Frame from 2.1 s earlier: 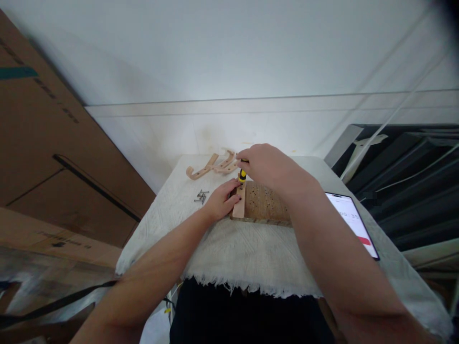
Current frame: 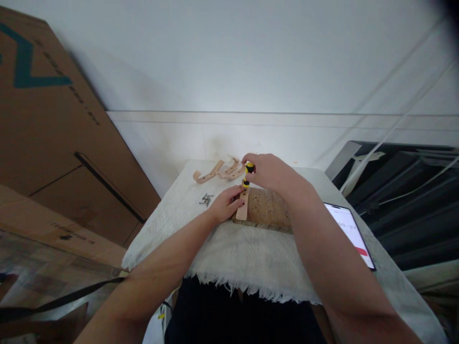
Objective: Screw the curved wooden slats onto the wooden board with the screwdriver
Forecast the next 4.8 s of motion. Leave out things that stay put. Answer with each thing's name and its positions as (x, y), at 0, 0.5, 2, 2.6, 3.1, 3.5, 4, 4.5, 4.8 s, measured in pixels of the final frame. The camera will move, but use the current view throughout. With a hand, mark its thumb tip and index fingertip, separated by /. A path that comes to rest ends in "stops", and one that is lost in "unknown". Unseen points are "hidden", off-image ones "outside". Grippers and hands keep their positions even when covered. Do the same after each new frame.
right hand: (248, 173)/(244, 167) (248, 170)/(244, 167) (245, 167)/(248, 171) (249, 173)/(247, 171) (244, 176)/(245, 171) (245, 174)/(244, 171) (246, 169)/(246, 169) (247, 175)/(250, 172) (243, 173)/(256, 174)

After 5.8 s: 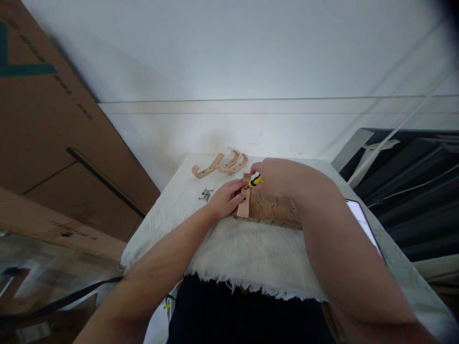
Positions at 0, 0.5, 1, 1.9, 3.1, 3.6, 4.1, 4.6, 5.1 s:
yellow and black screwdriver: (256, 180) (246, 155) (227, 170) (219, 172) (255, 167) (260, 172) (279, 190) (270, 197) (263, 198)
left hand: (246, 195)/(250, 185) (224, 175)/(226, 174) (211, 174)/(212, 177) (206, 190)/(203, 193) (235, 187)/(241, 183) (240, 190)/(244, 189) (244, 191)/(249, 188) stops
right hand: (254, 182)/(254, 178) (252, 150)/(253, 157) (231, 164)/(232, 171) (223, 171)/(226, 172) (261, 167)/(253, 162) (260, 170)/(256, 164) (269, 178)/(268, 178) (259, 189)/(258, 182) (252, 190)/(255, 188)

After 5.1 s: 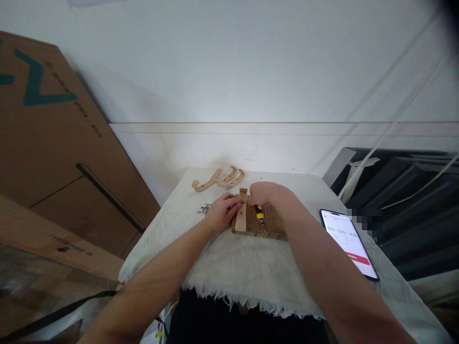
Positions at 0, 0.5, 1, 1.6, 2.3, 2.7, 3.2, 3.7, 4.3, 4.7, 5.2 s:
yellow and black screwdriver: (259, 212) (252, 215) (252, 212) (253, 216) (251, 219) (248, 212) (245, 194) (246, 194) (245, 197) (243, 195) (241, 199)
left hand: (241, 205)/(244, 202) (238, 205)/(241, 203) (238, 205)/(240, 203) (237, 205)/(236, 209) (239, 215)/(241, 215) (243, 215)/(242, 216) stops
right hand: (248, 204)/(252, 201) (240, 205)/(245, 208) (241, 202)/(249, 204) (243, 207)/(248, 209) (242, 212)/(244, 211) (239, 204)/(245, 204) (241, 184)/(245, 186) (242, 183)/(245, 184) (239, 182)/(241, 186) (235, 185)/(236, 185) (238, 192)/(239, 191)

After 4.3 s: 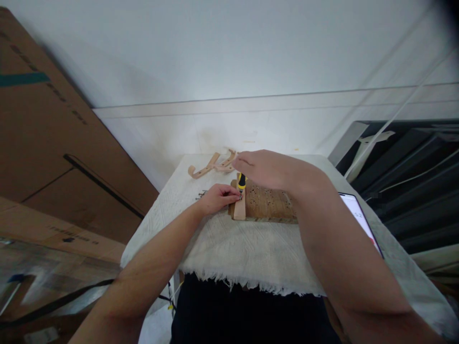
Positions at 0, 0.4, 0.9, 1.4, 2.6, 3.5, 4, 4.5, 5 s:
right hand: (235, 165)/(238, 169) (230, 168)/(231, 168) (233, 175)/(235, 174) (229, 163)/(234, 166) (241, 166)/(247, 166) (243, 165)/(245, 171) (237, 167)/(237, 171) (239, 161)/(249, 164) (241, 165)/(249, 169)

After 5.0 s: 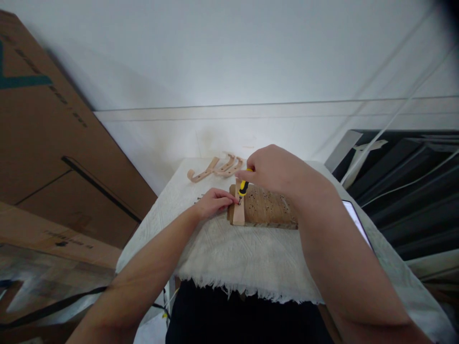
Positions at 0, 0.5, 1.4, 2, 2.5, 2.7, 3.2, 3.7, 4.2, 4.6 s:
left hand: (234, 204)/(239, 205) (234, 202)/(239, 205) (234, 203)/(238, 206) (245, 197)/(236, 185) (244, 195)/(241, 197) (244, 196)/(241, 192) (244, 196)/(239, 195) (242, 197)/(237, 188) stops
right hand: (242, 172)/(249, 176) (242, 176)/(250, 182) (235, 173)/(232, 176) (228, 171)/(245, 176) (240, 172)/(233, 171) (245, 171)/(237, 171) (242, 176)/(234, 173) (239, 175)/(242, 176) (236, 178)/(236, 177) (242, 175)/(231, 174)

